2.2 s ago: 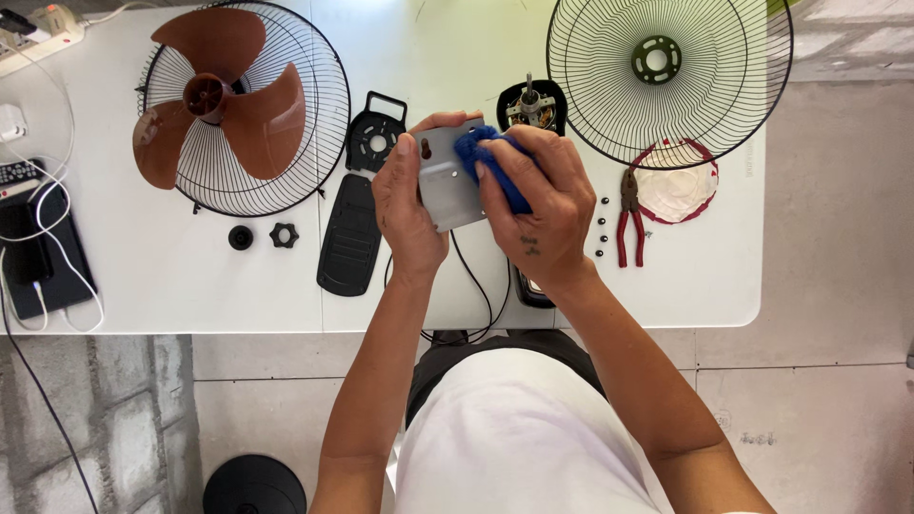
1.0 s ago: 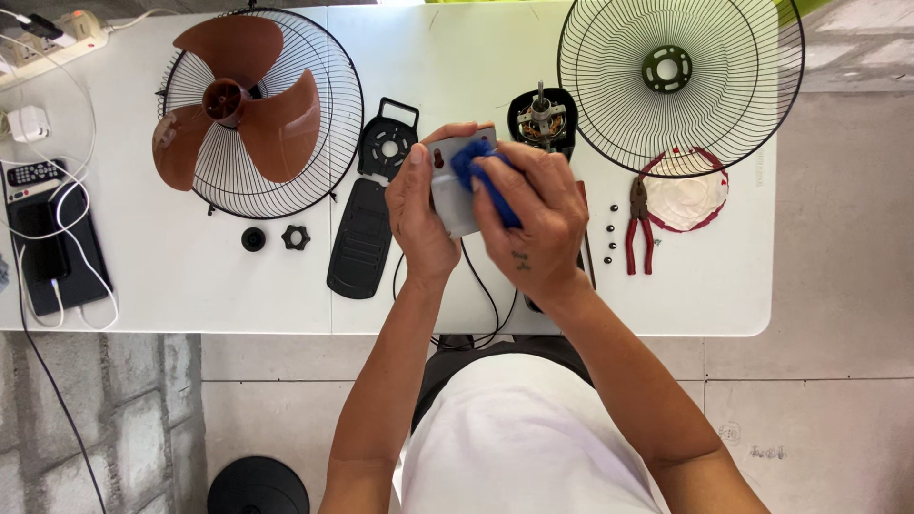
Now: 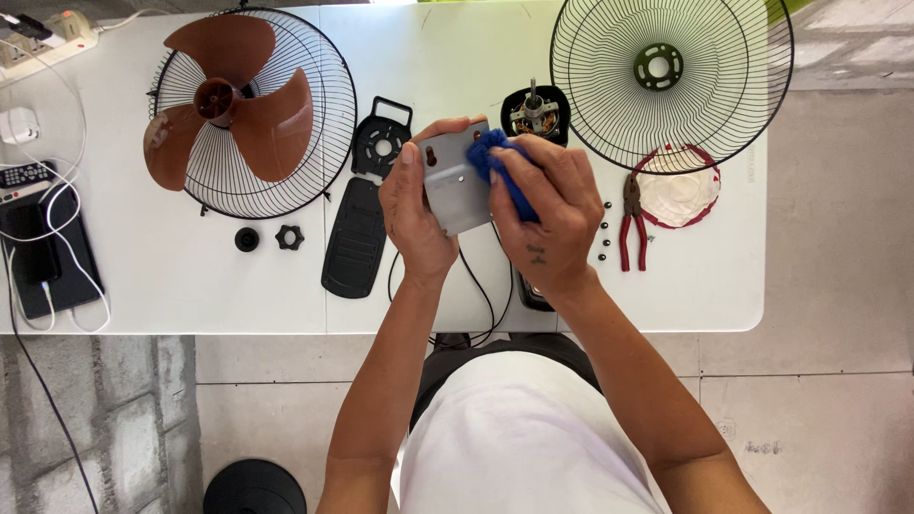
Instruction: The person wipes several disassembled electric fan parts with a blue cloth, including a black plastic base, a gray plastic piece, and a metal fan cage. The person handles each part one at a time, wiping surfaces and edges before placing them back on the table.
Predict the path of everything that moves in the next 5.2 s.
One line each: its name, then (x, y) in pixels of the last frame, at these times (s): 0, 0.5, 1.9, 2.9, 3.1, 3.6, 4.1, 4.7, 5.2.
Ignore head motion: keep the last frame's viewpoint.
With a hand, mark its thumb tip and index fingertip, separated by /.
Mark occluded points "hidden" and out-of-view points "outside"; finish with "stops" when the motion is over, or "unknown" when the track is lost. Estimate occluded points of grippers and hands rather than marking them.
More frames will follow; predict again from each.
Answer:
gray metal mounting plate: (457, 177) (443, 179) (312, 222) (271, 249) (263, 243) (261, 248) (260, 248) (273, 258) (278, 254)
blue cloth: (501, 168) (477, 164) (313, 206) (294, 244) (290, 273) (289, 274) (302, 276) (277, 228) (283, 223)
left hand: (402, 149)/(459, 125) (391, 149)/(450, 121) (250, 220)/(303, 168) (208, 262)/(249, 209) (200, 267)/(243, 214) (203, 268)/(239, 219) (198, 269)/(233, 217) (208, 263)/(244, 210) (213, 256)/(259, 206)
right hand: (494, 169)/(494, 148) (472, 168)/(471, 144) (315, 212)/(297, 195) (302, 247)/(276, 234) (305, 285)/(275, 273) (303, 282)/(273, 271) (314, 281)/(283, 273) (273, 234)/(246, 221) (282, 225)/(258, 211)

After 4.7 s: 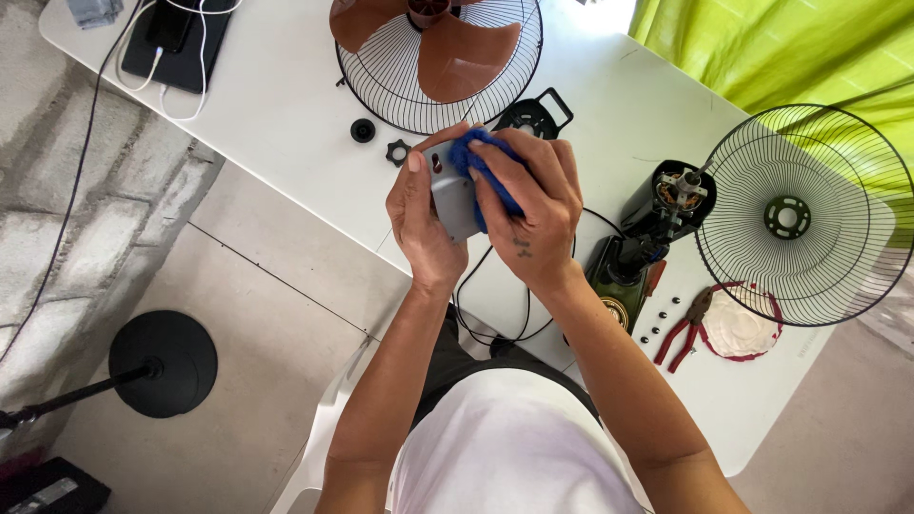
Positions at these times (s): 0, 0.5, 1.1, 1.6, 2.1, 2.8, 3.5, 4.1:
gray metal mounting plate: (456, 188) (460, 187) (460, 174) (503, 201) (532, 177) (521, 175) (516, 169) (512, 194)
blue cloth: (488, 168) (494, 167) (509, 226) (546, 181) (540, 218) (548, 224) (573, 234) (585, 299)
left hand: (406, 156)/(459, 131) (417, 154)/(464, 135) (401, 160)/(447, 136) (503, 165)/(506, 169) (499, 161)/(507, 150) (503, 162)/(517, 159) (485, 144)/(521, 142) (507, 181)/(510, 177)
right hand: (473, 169)/(476, 146) (485, 167)/(489, 144) (502, 202)/(496, 196) (534, 164)/(533, 150) (550, 191)/(541, 185) (543, 210)/(554, 194) (571, 219)/(572, 208) (590, 282)/(586, 277)

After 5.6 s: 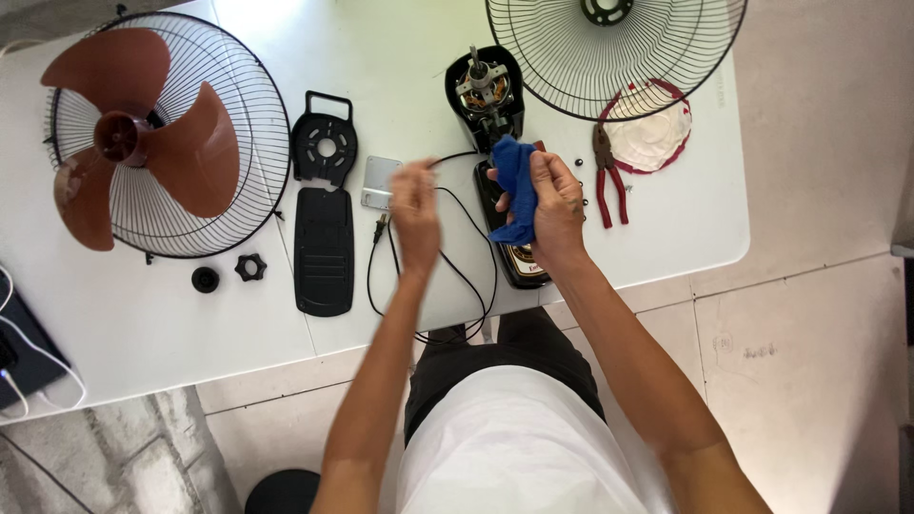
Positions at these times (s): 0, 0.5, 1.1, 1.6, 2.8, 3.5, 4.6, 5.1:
blue cloth: (514, 188) (528, 170) (554, 141) (565, 155) (587, 132) (640, 177) (551, 10) outside
black wire fan cage with ring hub: (607, 9) (607, 9) (607, 9) outside outside outside (568, 82) (583, 103)
left hand: (427, 176)/(439, 167) (542, 189)/(512, 146) (567, 175)/(560, 147) (546, 186)/(548, 158) (480, 206)/(482, 187) (386, 106)/(398, 27) (360, 187)/(360, 108) (417, 199)/(389, 123)
right hand: (539, 152)/(515, 162) (560, 145)/(540, 150) (569, 139)/(556, 138) (600, 117)/(575, 133) (605, 100)/(584, 103) (652, 153)/(628, 140) (580, 3)/outside (413, 56)/outside

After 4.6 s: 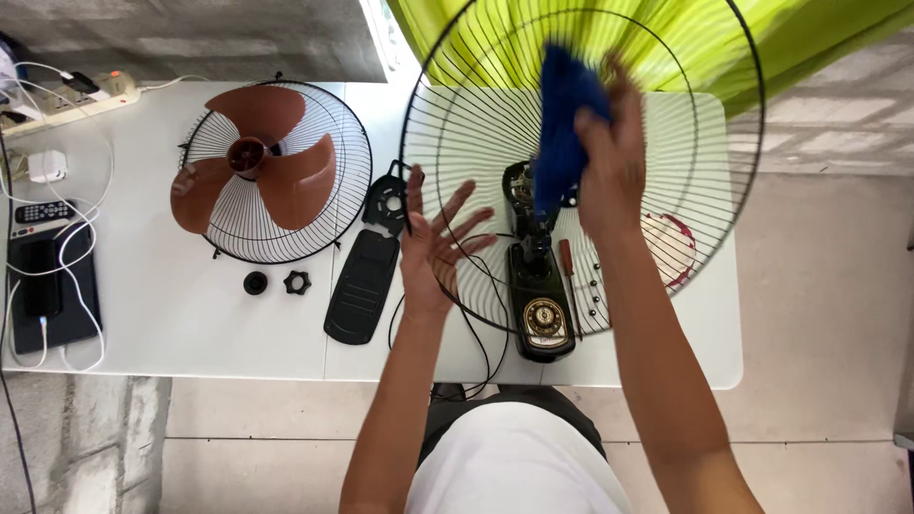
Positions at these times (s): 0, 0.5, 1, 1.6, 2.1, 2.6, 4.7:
blue cloth: (566, 121) (450, 68) (598, 2) (472, 77) (575, 11) hidden hidden
black wire fan cage with ring hub: (574, 168) (583, 183) (566, 208) (554, 210) (518, 205) (467, 198) (462, 208)
left hand: (410, 214)/(419, 167) (449, 232)/(439, 180) (445, 274)/(429, 195) (436, 281)/(420, 197) (396, 281)/(390, 218) (309, 151)/(292, 75) (310, 164)/(322, 133)
right hand: (585, 119)/(609, 63) (468, 131)/(454, 90) (612, 14)/outside (505, 70)/(475, 54) (610, 14)/outside unknown

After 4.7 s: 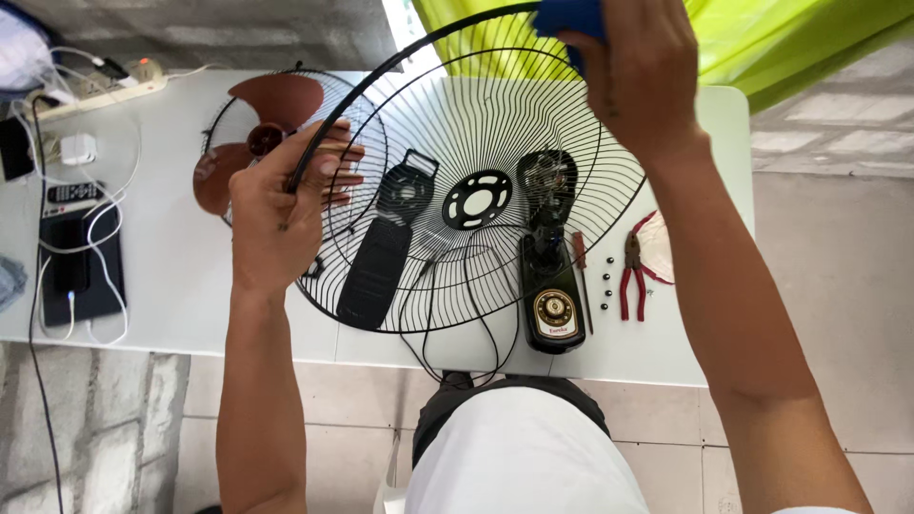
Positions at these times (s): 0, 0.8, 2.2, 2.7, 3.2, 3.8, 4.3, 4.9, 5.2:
blue cloth: hidden (599, 157) (608, 54) (553, 58) (559, 89) (608, 157) (654, 54) (604, 181) (662, 102)
black wire fan cage with ring hub: (477, 200) (454, 173) (476, 203) (475, 204) (486, 214) (474, 171) (492, 196) (474, 179) (489, 180)
left hand: (337, 153)/(350, 125) (273, 148)/(277, 129) (439, 103)/(440, 57) (385, 117)/(425, 84) (394, 132)/(434, 98) (289, 102)/(324, 64) (326, 121)/(353, 98) (308, 128)/(320, 104) (340, 152)/(338, 136)

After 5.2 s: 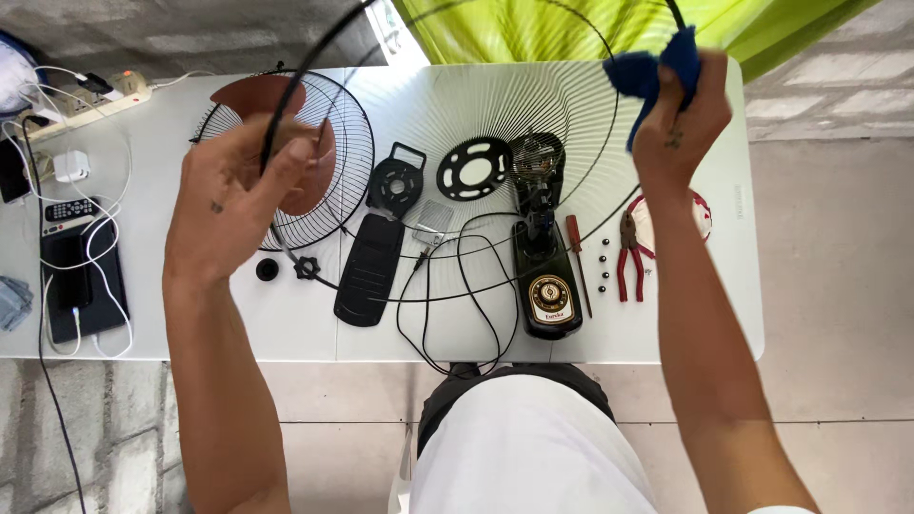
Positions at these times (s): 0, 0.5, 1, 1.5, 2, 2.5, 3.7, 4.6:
blue cloth: (651, 77) (651, 26) (644, 95) (546, 67) (420, 167) (403, 143) (427, 265) (433, 99)
black wire fan cage with ring hub: (474, 168) (488, 177) (475, 179) (558, 172) (544, 174) (562, 169) (498, 123) (558, 167)
left hand: (318, 148)/(317, 132) (329, 141)/(352, 120) (295, 164)/(317, 132) (368, 186)/(381, 149) (362, 196)/(389, 185) (366, 184)/(398, 179) (337, 166)/(343, 147) (379, 187)/(390, 160)
right hand: (670, 71)/(674, 71) (664, 19)/(674, 6) (659, 76)/(667, 68) (549, 81)/(562, 44) (413, 205)/(386, 164) (424, 176)/(405, 128) (453, 283)/(431, 257) (447, 61)/(455, 64)

